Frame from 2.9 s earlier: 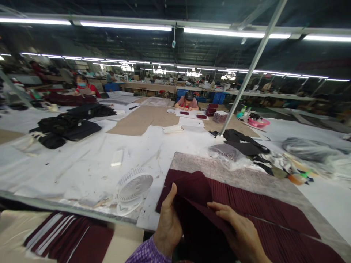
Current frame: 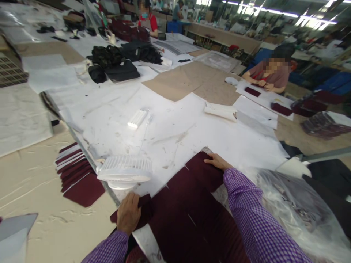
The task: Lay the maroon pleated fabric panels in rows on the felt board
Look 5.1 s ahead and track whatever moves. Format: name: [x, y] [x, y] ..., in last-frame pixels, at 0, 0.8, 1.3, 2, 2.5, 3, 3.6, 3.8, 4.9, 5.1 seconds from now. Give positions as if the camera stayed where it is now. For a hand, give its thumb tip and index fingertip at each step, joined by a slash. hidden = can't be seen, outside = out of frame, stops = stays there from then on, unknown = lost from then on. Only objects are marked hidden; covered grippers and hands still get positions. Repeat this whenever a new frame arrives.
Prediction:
small bundle of maroon fabric panels: [209, 184] [204, 170] [203, 170] [205, 170] stops

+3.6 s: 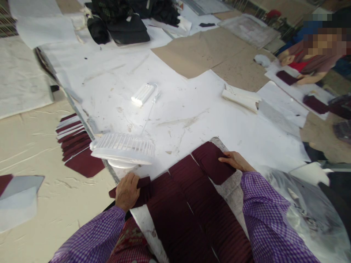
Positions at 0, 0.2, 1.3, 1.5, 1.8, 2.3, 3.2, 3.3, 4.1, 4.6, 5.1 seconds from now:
right hand: [219, 158]/[224, 162] [219, 158]/[223, 162] [219, 159]/[222, 160] [219, 159]/[222, 160] [219, 159]/[222, 160] [219, 159]/[224, 156] [213, 156]/[208, 152] [213, 158]/[208, 153] [208, 160]/[208, 156] [197, 156]/[203, 146] [212, 153]/[219, 143]

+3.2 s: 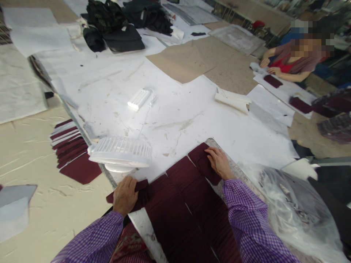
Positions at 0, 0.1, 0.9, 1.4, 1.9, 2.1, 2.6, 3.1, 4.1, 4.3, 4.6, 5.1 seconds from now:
stack of maroon fabric panels: [134, 195] [135, 195] [134, 195] [135, 195] [135, 194] [133, 196] [131, 197] [107, 234] hidden hidden hidden hidden
left hand: [137, 186]/[137, 185] [136, 186]/[137, 184] [137, 186]/[137, 184] [137, 186]/[137, 184] [137, 186]/[137, 184] [137, 186]/[137, 184] [135, 188]/[137, 185] [109, 211]/[119, 203] unknown
right hand: [208, 156]/[204, 153] [208, 158]/[204, 154] [204, 160]/[203, 156] [193, 157]/[199, 147] [207, 153]/[214, 143] [204, 159]/[210, 150] [219, 189]/[225, 179] outside/[165, 228] unknown

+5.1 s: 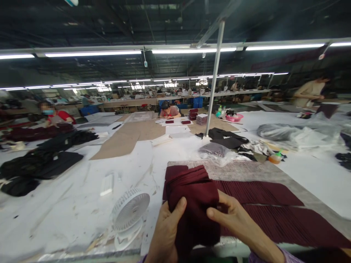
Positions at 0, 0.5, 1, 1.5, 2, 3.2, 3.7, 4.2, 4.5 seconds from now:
stack of maroon fabric panels: [193, 208] [193, 207] [191, 207] [190, 206] [192, 213] [192, 216] [190, 218] [189, 220] [185, 213]
left hand: [189, 196]/[189, 183] [184, 194]/[190, 185] [167, 188]/[183, 179] [185, 196]/[184, 182] [188, 203]/[188, 186] [188, 206]/[188, 189] [185, 207]/[184, 188] [186, 209]/[185, 190] [178, 200]/[177, 183]
right hand: [206, 209]/[197, 195] [202, 208]/[197, 200] [199, 206]/[193, 196] [200, 209]/[193, 196] [205, 201]/[202, 189] [200, 203]/[200, 191] [203, 206]/[196, 189] [199, 211]/[199, 201] [195, 217]/[186, 204]

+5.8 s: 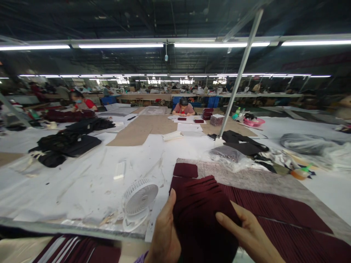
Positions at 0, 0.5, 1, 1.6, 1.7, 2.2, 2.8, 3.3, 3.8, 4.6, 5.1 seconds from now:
stack of maroon fabric panels: [204, 218] [204, 216] [204, 220] [199, 216] [198, 216] [198, 214] [194, 208] [194, 214] [195, 214] [198, 218] [199, 220]
left hand: [172, 188]/[166, 175] [196, 206]/[192, 187] [198, 211]/[198, 193] [178, 190]/[179, 177] [175, 188]/[181, 178] [175, 186]/[179, 175] [186, 203]/[186, 187] [191, 207]/[195, 194] [192, 205]/[193, 188] [193, 206]/[193, 188] [195, 211]/[195, 194]
right hand: [215, 215]/[211, 213] [213, 209]/[206, 202] [217, 210]/[216, 200] [206, 215]/[200, 200] [206, 216]/[199, 201] [205, 214]/[198, 202] [200, 206]/[196, 199] [203, 197]/[202, 189] [207, 194]/[210, 186] [209, 207]/[215, 203] [218, 198]/[213, 195]

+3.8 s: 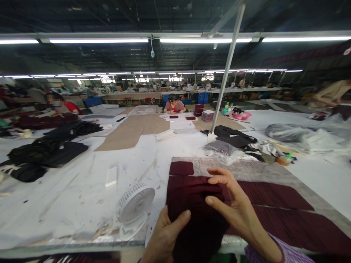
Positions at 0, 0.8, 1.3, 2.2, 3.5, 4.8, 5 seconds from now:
stack of maroon fabric panels: [196, 218] [199, 222] [200, 224] [200, 222] [183, 233] [160, 226] [160, 226]
small bundle of maroon fabric panels: hidden hidden hidden hidden [189, 188] [192, 165] [190, 166]
left hand: [192, 209]/[191, 189] [194, 210]/[191, 189] [196, 215]/[194, 195] [196, 213]/[195, 192] [177, 200]/[182, 194] [157, 215]/[156, 219] [157, 216]/[156, 220]
right hand: [207, 195]/[208, 186] [210, 208]/[215, 202] [218, 198]/[213, 195] [214, 196]/[212, 190] [209, 255]/[205, 257] [189, 162]/[189, 165] [186, 163]/[186, 164]

